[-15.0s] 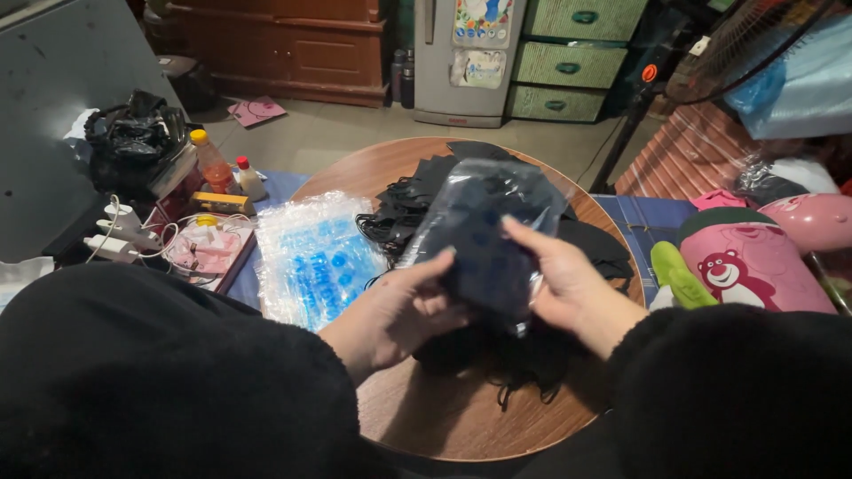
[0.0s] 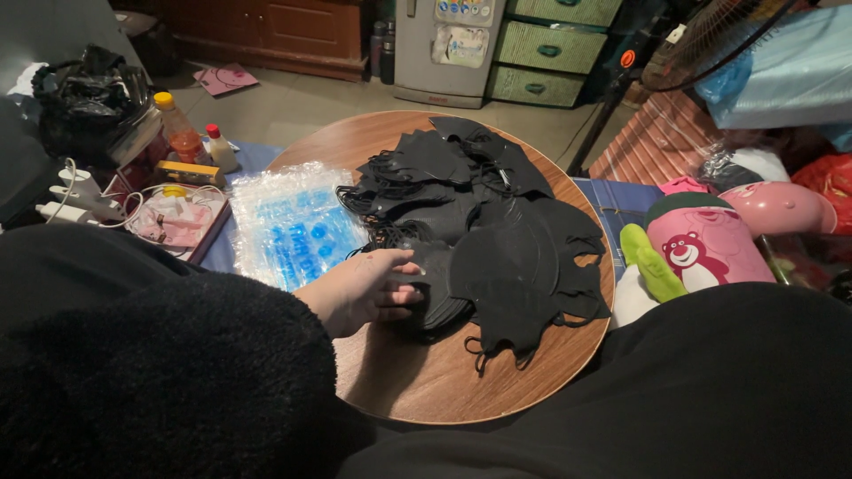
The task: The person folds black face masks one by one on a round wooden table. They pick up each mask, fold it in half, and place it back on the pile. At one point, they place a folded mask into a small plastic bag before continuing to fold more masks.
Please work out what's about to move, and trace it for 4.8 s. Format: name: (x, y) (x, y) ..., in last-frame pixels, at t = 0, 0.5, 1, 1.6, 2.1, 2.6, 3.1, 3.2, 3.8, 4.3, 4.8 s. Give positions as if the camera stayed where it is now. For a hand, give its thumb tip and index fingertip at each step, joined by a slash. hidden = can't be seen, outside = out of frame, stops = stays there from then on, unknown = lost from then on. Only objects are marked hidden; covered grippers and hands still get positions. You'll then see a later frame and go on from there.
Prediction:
small bunch of black face masks: (446, 213) (446, 213) (446, 213) (446, 213) (446, 202) (501, 161) (497, 111) (475, 175) (457, 215) (464, 200) (464, 200)
black face mask: hidden hidden hidden hidden hidden hidden hidden hidden hidden (474, 215) (437, 251)
left hand: (411, 252)/(414, 273) (411, 249)/(415, 270) (401, 243)/(417, 257) (401, 253)/(407, 260) (399, 258)/(408, 265) (399, 257)/(407, 263) (391, 249)/(402, 251) (395, 249)/(400, 251) (394, 250)/(401, 254) (395, 243)/(400, 247) (408, 195)/(443, 235)

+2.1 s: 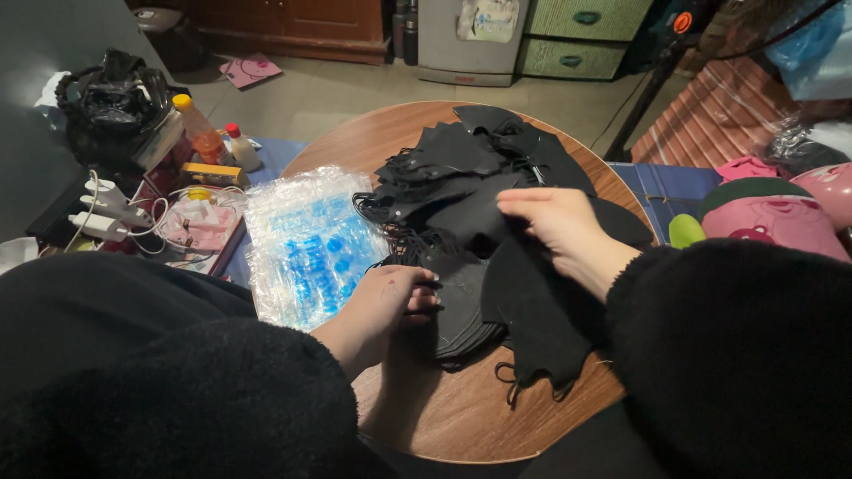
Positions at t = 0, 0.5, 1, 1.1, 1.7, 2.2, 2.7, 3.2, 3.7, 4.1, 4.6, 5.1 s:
small bunch of black face masks: (473, 213) (535, 169) (536, 124) (509, 197) (488, 247) (500, 253) stops
black face mask: hidden hidden hidden hidden hidden (504, 221) (464, 267) (453, 268) (449, 263) (438, 260) (437, 259) (430, 252)
black face mask: hidden hidden hidden hidden hidden hidden hidden hidden (556, 218) (555, 221) (570, 206) (558, 217)
left hand: (423, 273)/(433, 277) (423, 271)/(431, 275) (414, 262)/(425, 263) (418, 262)/(424, 262) (417, 263)/(425, 265) (418, 256)/(423, 259) (432, 215)/(470, 250) (446, 231)/(458, 259) (441, 239)/(454, 262) (442, 235)/(447, 257) (433, 235)/(442, 253) (416, 231)/(430, 247)
right hand: (501, 207)/(505, 196) (567, 153)/(578, 153) (582, 112)/(572, 108) (541, 174)/(543, 167) (503, 243)/(533, 229) (547, 221)/(547, 215) (495, 247)/(492, 225) (505, 239)/(508, 230) (551, 237)/(552, 221) (569, 216)/(586, 227) (583, 197)/(588, 197) (577, 218)/(599, 201)

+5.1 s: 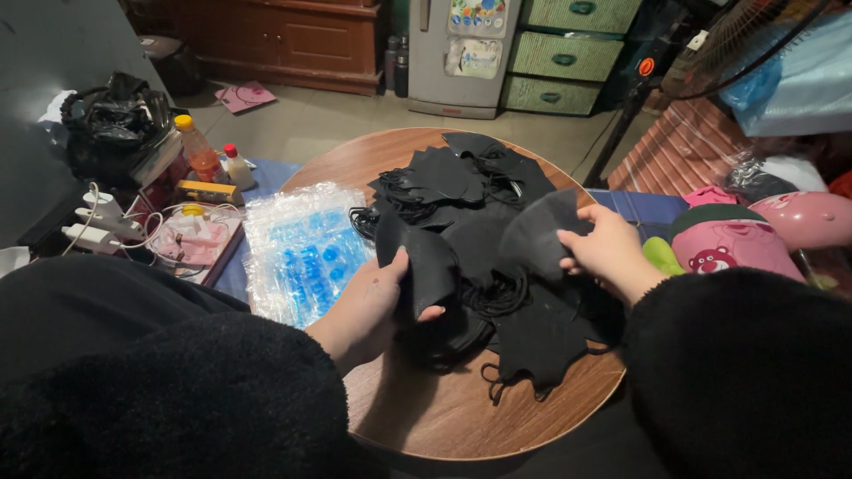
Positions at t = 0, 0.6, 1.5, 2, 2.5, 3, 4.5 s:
black face mask: (419, 263) (423, 264) (440, 276) (442, 277) (450, 296) (453, 301) (436, 281)
black face mask: (541, 234) (527, 226) (449, 265) (451, 269) hidden hidden hidden
left hand: (407, 243)/(420, 259) (414, 242)/(424, 258) (450, 246)/(460, 269) (447, 249)/(455, 274) (450, 265)/(455, 286) (454, 269)/(459, 312) (414, 232)/(433, 272)
right hand: (558, 235)/(578, 219) (556, 213)/(560, 204) (469, 250)/(464, 228) (471, 251)/(461, 230) (446, 256)/(434, 209) (449, 267)/(433, 232) (551, 199)/(556, 199)

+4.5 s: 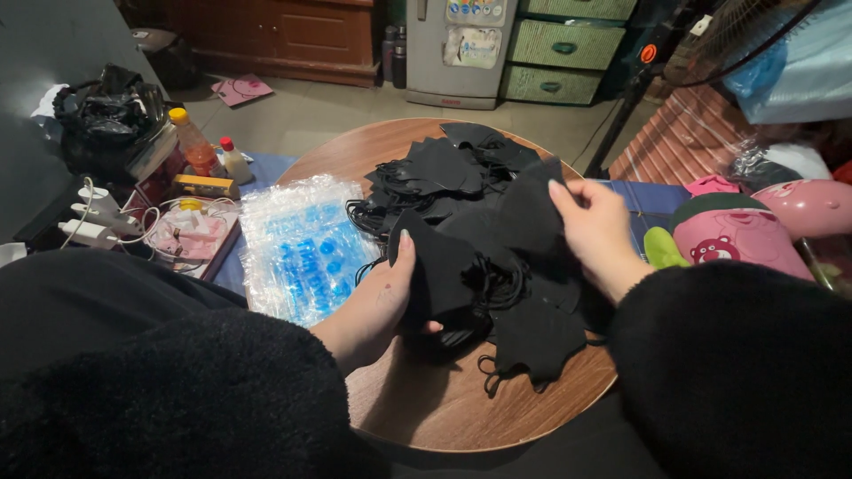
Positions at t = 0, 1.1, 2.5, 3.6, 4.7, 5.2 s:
black face mask: (535, 216) (453, 268) hidden hidden hidden hidden
black face mask: hidden hidden hidden (485, 238) (486, 200) (453, 258)
left hand: (411, 223)/(432, 264) (457, 246)/(465, 279) (424, 235)/(435, 275) (444, 244)/(449, 286) (438, 242)/(442, 282) (441, 221)/(454, 263)
right hand: (551, 189)/(556, 190) (452, 249)/(453, 224) (453, 262)/(447, 214) (487, 257)/(510, 240) (504, 186)/(532, 165) (468, 245)/(459, 213)

